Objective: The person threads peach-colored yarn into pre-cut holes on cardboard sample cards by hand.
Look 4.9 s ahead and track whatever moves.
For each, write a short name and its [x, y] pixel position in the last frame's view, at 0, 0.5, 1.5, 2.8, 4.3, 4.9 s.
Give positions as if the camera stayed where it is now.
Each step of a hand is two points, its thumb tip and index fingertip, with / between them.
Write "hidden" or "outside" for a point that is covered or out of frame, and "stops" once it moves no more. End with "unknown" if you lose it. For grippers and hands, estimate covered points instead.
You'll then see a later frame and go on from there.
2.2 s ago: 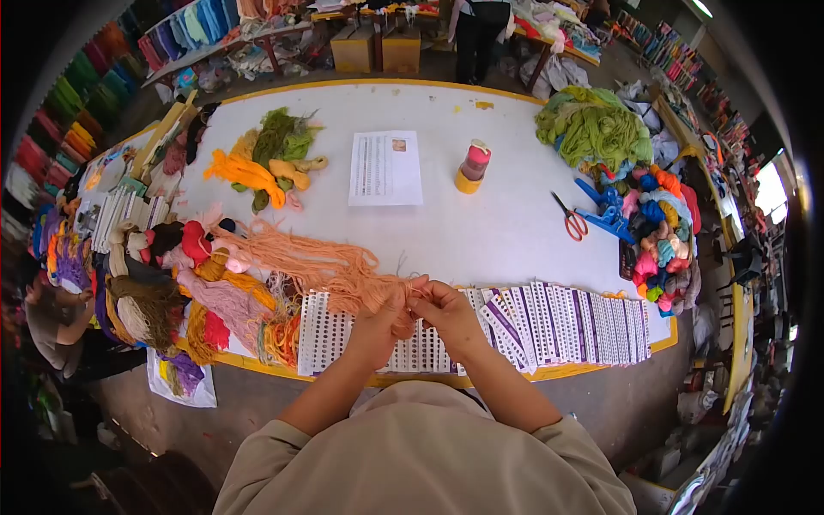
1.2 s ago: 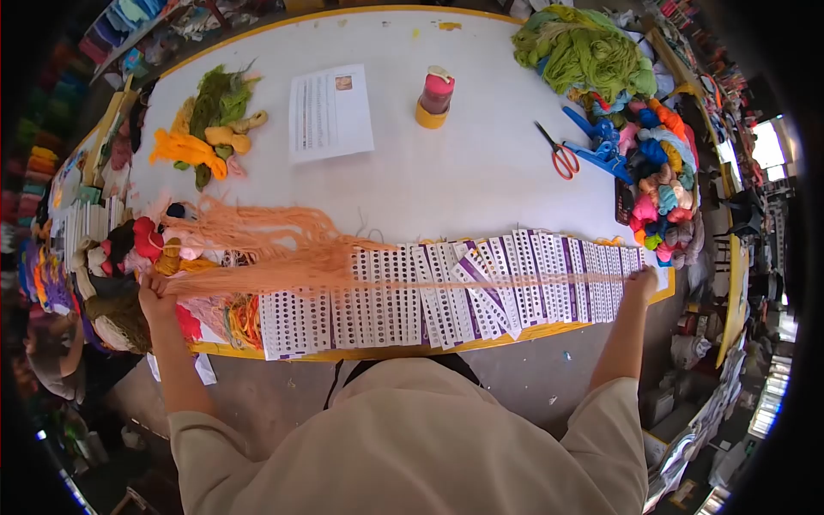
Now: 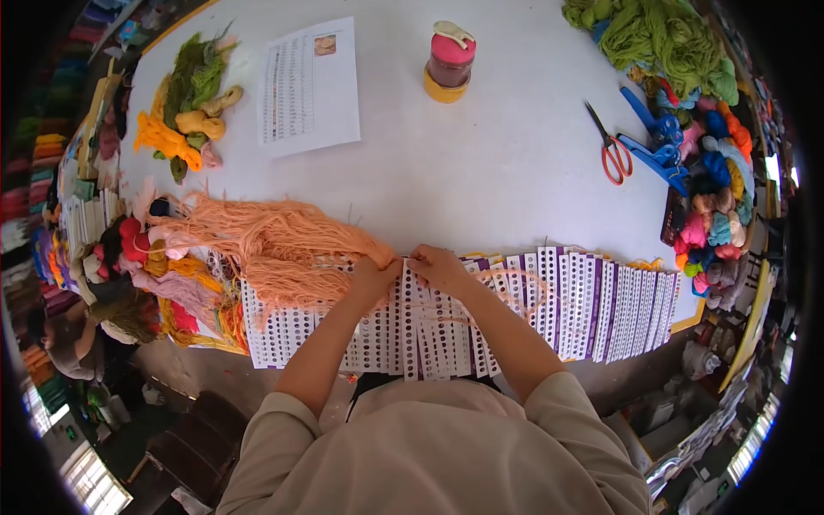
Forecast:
large peach yarn bundle: [306, 251] [305, 255] [49, 320] [324, 297] stops
thin peach yarn strand: [515, 274] [470, 286] [347, 258] hidden hidden hidden
left hand: [399, 267]/[399, 273] [405, 287]/[400, 285] unknown
right hand: [411, 264]/[414, 265] [411, 267]/[410, 265] [417, 268]/[415, 258] [422, 346]/[428, 310] [421, 330]/[423, 302] [425, 336]/[430, 301]

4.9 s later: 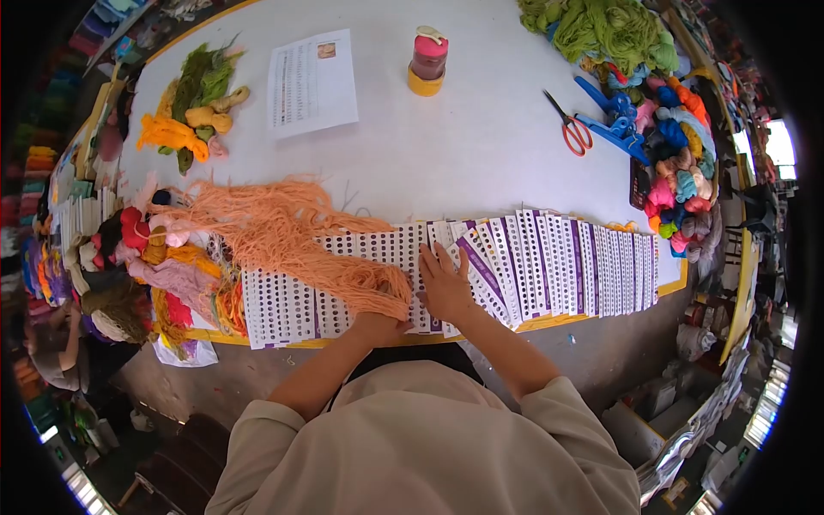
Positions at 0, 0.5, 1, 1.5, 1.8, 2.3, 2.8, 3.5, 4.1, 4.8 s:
large peach yarn bundle: [319, 263] [326, 263] [276, 280] [345, 232] [345, 237] [342, 240] [345, 236] [322, 210] [233, 305] [222, 340]
white punched card with purple stripe: [483, 273] [481, 276] [480, 269] [493, 269] [495, 272] [501, 272] [499, 274] [499, 279] hidden hidden
left hand: [409, 326]/[408, 286] [410, 321]/[411, 283] [237, 328]/[208, 262] [416, 271]/[427, 275] [414, 254]/[417, 256] [434, 258]/[429, 268] [444, 253]/[437, 258] [302, 206]/[330, 213] [319, 345]/[357, 292] [322, 366]/[368, 332]
right hand: [422, 294]/[424, 259] [458, 290]/[457, 259] [474, 285]/[486, 261] [486, 247]/[499, 216] [488, 231]/[480, 207] [476, 229]/[475, 220] [453, 230]/[451, 214] [462, 223]/[461, 204] [354, 330]/[352, 318] [360, 370]/[366, 366]

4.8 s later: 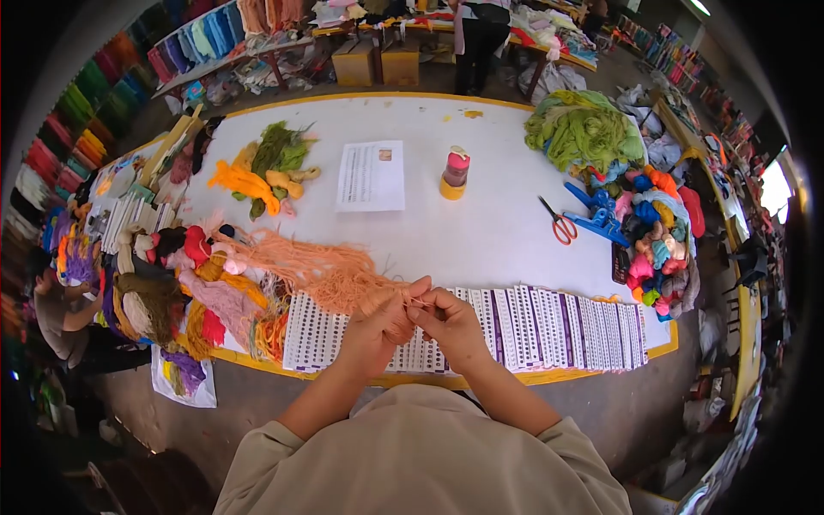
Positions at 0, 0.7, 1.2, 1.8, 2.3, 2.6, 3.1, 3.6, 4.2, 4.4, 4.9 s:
large peach yarn bundle: [332, 276] [322, 276] [316, 282] [329, 281] [322, 279] [315, 289] [356, 277] [365, 268] [368, 267] [367, 269] [356, 272]
thin peach yarn strand: hidden hidden hidden hidden [486, 300] [576, 319] [512, 294] [513, 289] [514, 290] [511, 293] [415, 292]
left hand: [395, 295]/[421, 287] [382, 293]/[405, 291] [381, 296]/[403, 291] [397, 299]/[413, 301] [231, 248]/[234, 249] [245, 249]/[251, 249] [429, 287]/[426, 296] [434, 284]/[432, 292] [429, 280]/[430, 289] [425, 280]/[426, 290] [389, 298]/[390, 300]
right hand: [412, 311]/[415, 312] [422, 299]/[419, 301] [414, 307]/[411, 308] [418, 317]/[417, 318] [592, 287]/[589, 290] [619, 290]/[616, 288] [439, 288]/[440, 289] [440, 285]/[439, 288] [441, 283]/[440, 290] [441, 285]/[440, 289] [438, 291]/[436, 296]

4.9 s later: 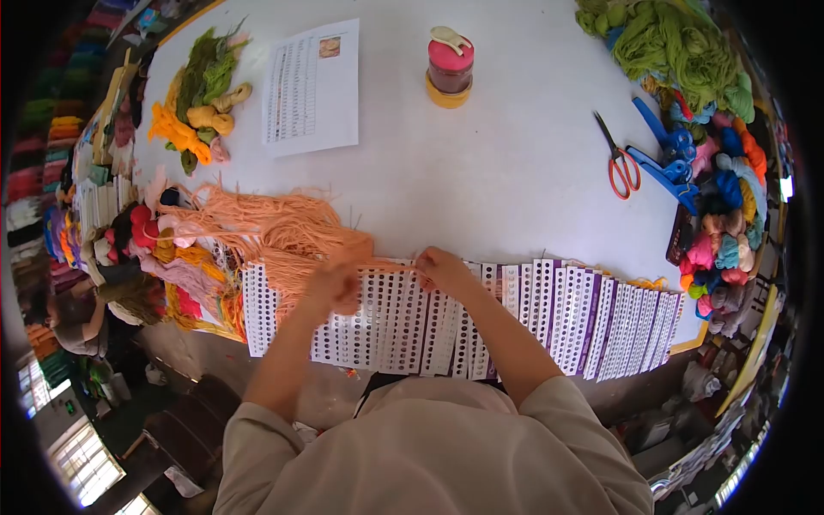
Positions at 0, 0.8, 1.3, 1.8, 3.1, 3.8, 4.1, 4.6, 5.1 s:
large peach yarn bundle: [299, 251] [261, 331] [230, 385] [219, 405] [234, 401] [232, 395] [246, 356] [274, 264] [307, 249]
thin peach yarn strand: hidden hidden hidden hidden hidden hidden hidden [519, 314] [549, 304]
left hand: [346, 283]/[349, 283] [288, 353]/[326, 325] [294, 424]/[336, 410] [275, 437]/[317, 429] [292, 432]/[331, 419] [299, 426]/[329, 419] [321, 394]/[338, 367] [173, 274]/[174, 276] [407, 256]/[411, 264]
right hand: [420, 263]/[419, 265] [344, 365]/[345, 356] [331, 423]/[330, 417] [327, 445]/[328, 441] [348, 432]/[351, 424] [340, 420]/[338, 411] [345, 428]/[344, 426] [668, 343]/[666, 348] [443, 265]/[446, 263]

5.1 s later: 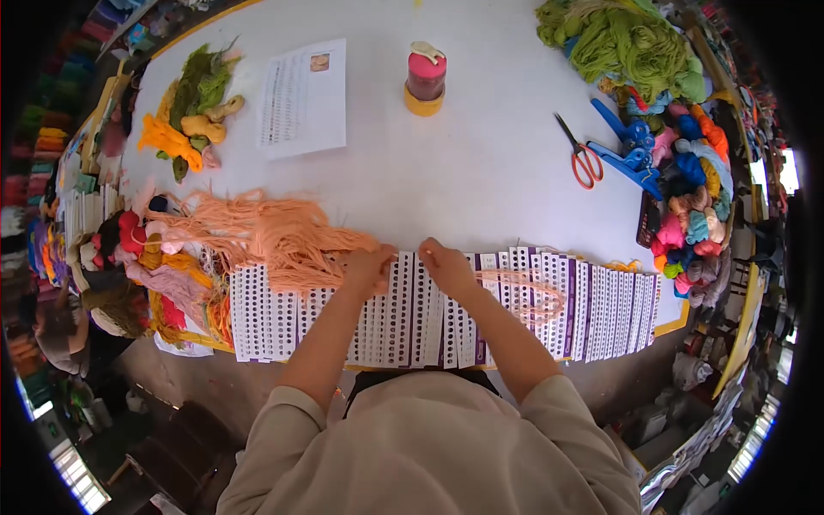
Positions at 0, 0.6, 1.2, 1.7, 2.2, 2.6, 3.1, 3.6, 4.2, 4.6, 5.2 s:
large peach yarn bundle: [296, 245] [309, 242] [313, 243] [272, 229] [279, 275] [242, 359] [248, 387] [249, 394] [279, 348] [324, 285] [286, 245]
thin peach yarn strand: [528, 281] [521, 274] [510, 283] [358, 247] hidden hidden hidden hidden hidden hidden hidden
thin peach yarn strand: hidden hidden hidden hidden hidden hidden hidden hidden hidden [454, 299] [573, 289]
left hand: [391, 248]/[395, 256] [407, 259]/[407, 266] [416, 279]/[414, 276] [206, 209]/[215, 221] [315, 310]/[341, 278] [302, 394]/[339, 382] [317, 422]/[357, 401] [310, 425]/[353, 413] [374, 371]/[406, 362] [249, 263]/[251, 272] [342, 257]/[351, 262]
right hand: [425, 252]/[428, 252] [417, 254]/[418, 251] [415, 266]/[414, 260] [413, 256]/[414, 261] [371, 316]/[370, 298] [363, 391]/[360, 386] [369, 420]/[363, 419] [366, 433]/[365, 430] [407, 386]/[407, 385] [536, 300]/[526, 302] [528, 263]/[524, 262]

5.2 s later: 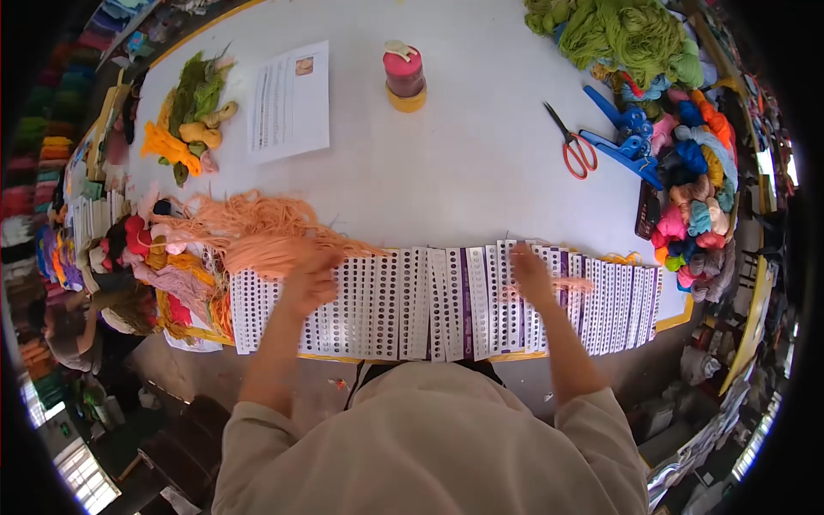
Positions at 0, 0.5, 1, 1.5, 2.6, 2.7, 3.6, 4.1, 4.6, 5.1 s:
large peach yarn bundle: [273, 245] [302, 240] [304, 233] [299, 233] [247, 312] [247, 322] [240, 349] [239, 357] [242, 349] [248, 333]
thin peach yarn strand: [560, 283] [522, 260] [513, 261] [375, 251] hidden hidden hidden hidden hidden hidden
left hand: [326, 254]/[335, 259] [403, 251]/[407, 257] [393, 258]/[400, 253] [303, 250]/[305, 250] [318, 348]/[344, 325] [332, 368]/[352, 343] [321, 385]/[340, 370] [316, 391]/[340, 383] [304, 378]/[335, 375] [323, 368]/[346, 360]
right hand: [513, 257]/[509, 256] [416, 248]/[417, 247] [411, 253]/[411, 253] [412, 249]/[412, 256] [346, 365]/[346, 360] [344, 372]/[343, 368] [346, 396]/[344, 394] [354, 393]/[351, 390] [364, 380]/[365, 379] [354, 365]/[357, 358]

